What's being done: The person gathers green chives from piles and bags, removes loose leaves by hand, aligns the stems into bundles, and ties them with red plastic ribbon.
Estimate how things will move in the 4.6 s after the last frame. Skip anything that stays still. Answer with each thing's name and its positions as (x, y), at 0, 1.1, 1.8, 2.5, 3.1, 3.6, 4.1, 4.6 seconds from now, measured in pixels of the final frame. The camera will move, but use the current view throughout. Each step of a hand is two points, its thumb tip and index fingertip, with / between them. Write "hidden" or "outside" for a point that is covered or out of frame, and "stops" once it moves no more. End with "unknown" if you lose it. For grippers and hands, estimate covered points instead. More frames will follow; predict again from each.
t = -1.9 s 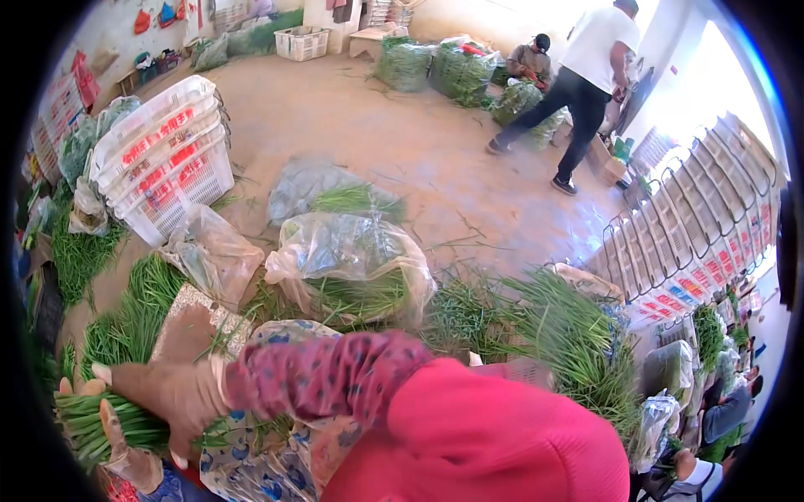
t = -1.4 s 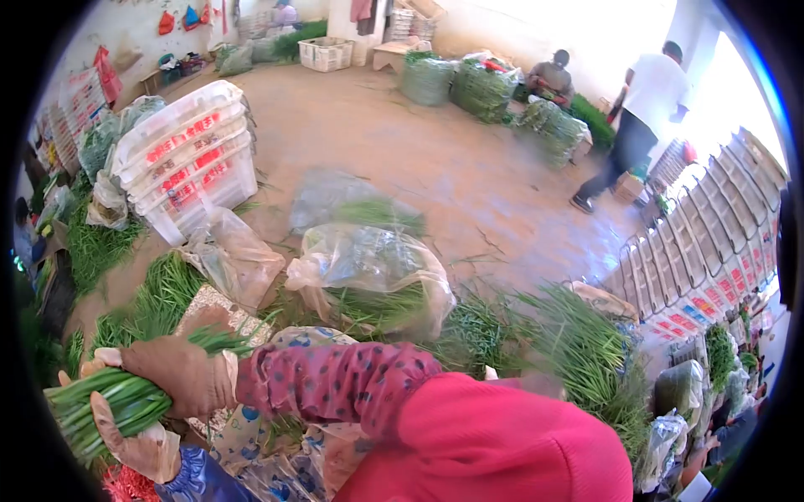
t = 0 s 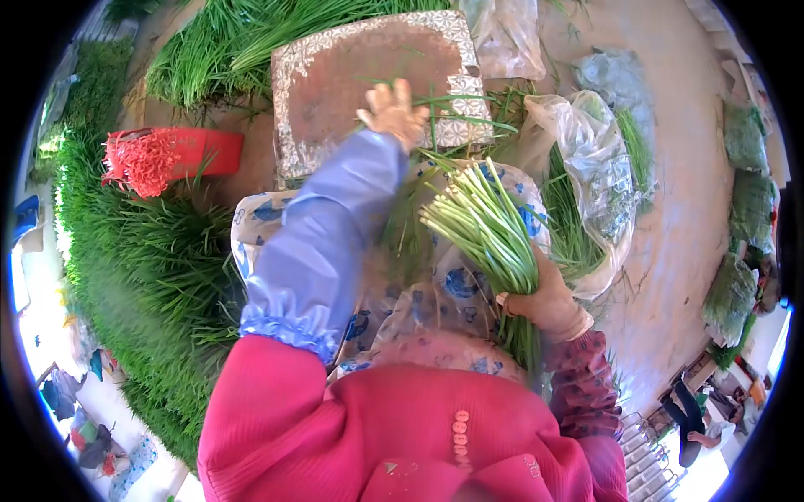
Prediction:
bunch of green chives: (500, 245) (592, 238) (581, 240) (597, 234) (600, 229) (446, 63) (414, 92) (433, 79)
red plastic ribbon strip: hidden (128, 205) (118, 195) (233, 212) (345, 84) (346, 96) (340, 142) (340, 142)
left hand: (426, 108)/(396, 82) (161, 212)/(157, 212) (145, 203)/(145, 203) (208, 167)/(214, 166) (335, 41)/(333, 33) (344, 112)/(329, 117) (350, 131)/(335, 135) (333, 103)/(328, 63)
right hand: (504, 299)/(509, 237) (569, 270)/(584, 239) (566, 262)/(574, 240) (581, 244)/(588, 227) (591, 243)/(602, 215) (470, 78)/(453, 33) (378, 106)/(368, 66) (374, 75)/(358, 59)

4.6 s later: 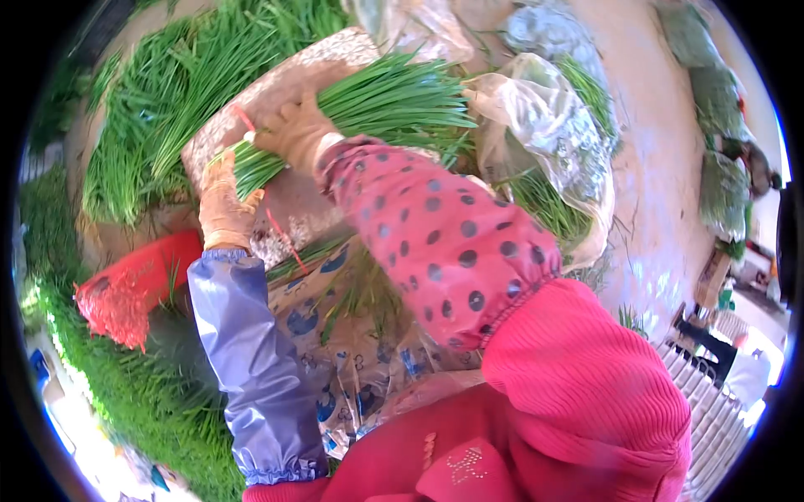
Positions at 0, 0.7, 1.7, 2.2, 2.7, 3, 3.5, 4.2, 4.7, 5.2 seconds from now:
bunch of green chives: (345, 115) (327, 106) (393, 92) stops
clear plastic bag of chives: (546, 151) (560, 163) (561, 157) (577, 151) (561, 165) (558, 169) (557, 175) (550, 179) (551, 178) (566, 179)
left hand: (252, 192)/(230, 153) (263, 169)/(243, 122) (498, 170)/(499, 153) (581, 74)/(598, 46) (512, 48)/(528, 16) (500, 58)/(514, 26) (506, 75)/(520, 45) (511, 94)/(525, 66) (519, 104)/(534, 78) (556, 150)/(566, 125)
right hand: (280, 146)/(258, 133) (573, 255)/(576, 249) (622, 209)/(623, 211) (652, 200)/(653, 197) (589, 216)/(586, 208) (598, 206)/(594, 199) (575, 215)/(575, 202) (560, 233)/(565, 213) (536, 238)/(548, 215) (538, 230)/(547, 208)

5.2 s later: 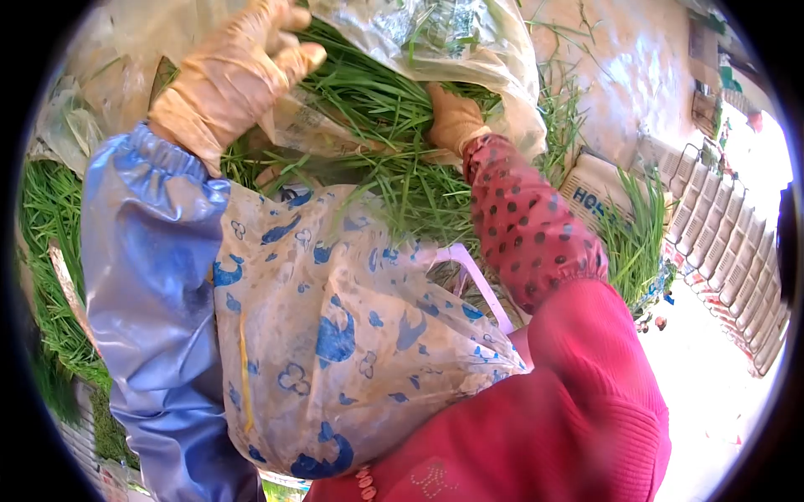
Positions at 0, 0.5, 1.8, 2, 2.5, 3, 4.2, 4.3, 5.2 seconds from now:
clear plastic bag of chives: (402, 63) (358, 68) (357, 75) stops
bunch of green chives: hidden hidden (370, 124) (373, 145) (360, 145) (359, 145) (356, 153) (357, 153) (336, 150)
left hand: (312, 60)/outside (372, 154)/(373, 89) (366, 152)/(379, 153) (365, 153)/(373, 158) (368, 156)/(381, 163) (366, 178)/(370, 177) (355, 193)/(368, 194) (359, 191)/(368, 191) (360, 189)/(362, 187)
right hand: (433, 128)/(431, 87) (439, 114)/(443, 95) (364, 200)/(378, 163) (429, 146)/(437, 126) (394, 188)/(399, 174) (392, 193)/(396, 172) (402, 192)/(407, 174) (394, 197)/(400, 169) (427, 159)/(431, 122)

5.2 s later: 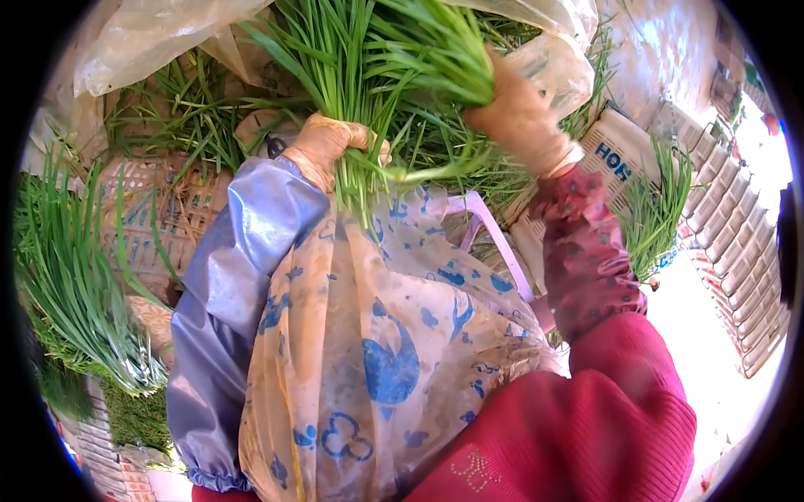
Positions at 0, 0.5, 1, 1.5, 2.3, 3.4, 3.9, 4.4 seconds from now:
bunch of green chives: (342, 88) (336, 47) hidden hidden outside outside outside outside
left hand: (375, 138)/(376, 133) (338, 180)/(413, 116) unknown
right hand: (464, 103)/(469, 57) (494, 66)/(487, 30) (525, 124)/(530, 69) unknown

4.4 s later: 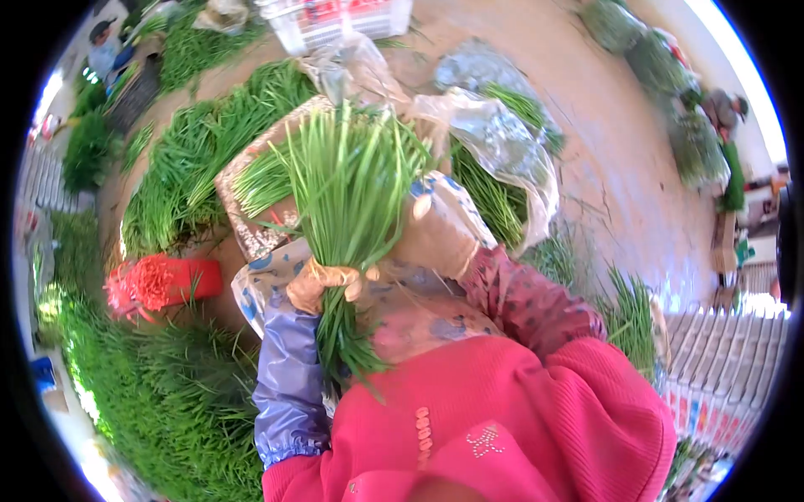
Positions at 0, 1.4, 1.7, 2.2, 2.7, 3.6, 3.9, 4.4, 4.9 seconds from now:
bunch of green chives: (345, 226) (376, 260) (393, 253) (415, 259) (448, 271) (442, 252) (451, 249) (437, 250) (432, 250)
left hand: (347, 274)/(369, 258) (365, 318)/(377, 282) (385, 311)/(392, 293) (391, 312)/(403, 293) (405, 294)/(440, 254) (396, 251)/(459, 233) (396, 244)/(464, 231) (399, 250)/(463, 240) (405, 247)/(464, 240)
right hand: (399, 192)/(371, 197) (502, 195)/(504, 186) (456, 231)/(460, 213) (541, 210)/(534, 216) (550, 201)/(562, 170) (571, 233)/(571, 235) (535, 215)/(528, 210) (551, 219)/(551, 210) (520, 242)/(519, 239)

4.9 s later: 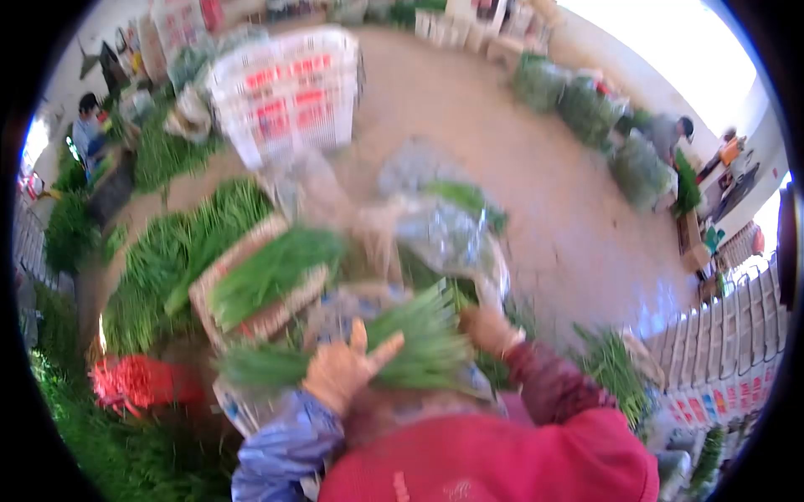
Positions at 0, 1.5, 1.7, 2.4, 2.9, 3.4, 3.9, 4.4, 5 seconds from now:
bunch of green chives: (377, 351) (350, 365) (371, 364) (358, 334) (310, 323) (382, 360) (373, 357) (346, 350) (321, 349)
left hand: (355, 352)/(402, 339) (367, 368)/(409, 350) (337, 387)/(366, 347) (360, 394)/(361, 374) (331, 371)/(331, 364) (370, 405)/(376, 389) (360, 413)/(368, 390) (349, 408)/(351, 389) (331, 409)/(335, 373)
right hand: (464, 328)/(464, 326) (412, 322)/(409, 312) (425, 311)/(430, 315) (437, 271)/(437, 266) (452, 286)/(447, 275) (367, 294)/(351, 242) (430, 248)/(418, 229) (375, 278)/(372, 268) (384, 268)/(371, 250)

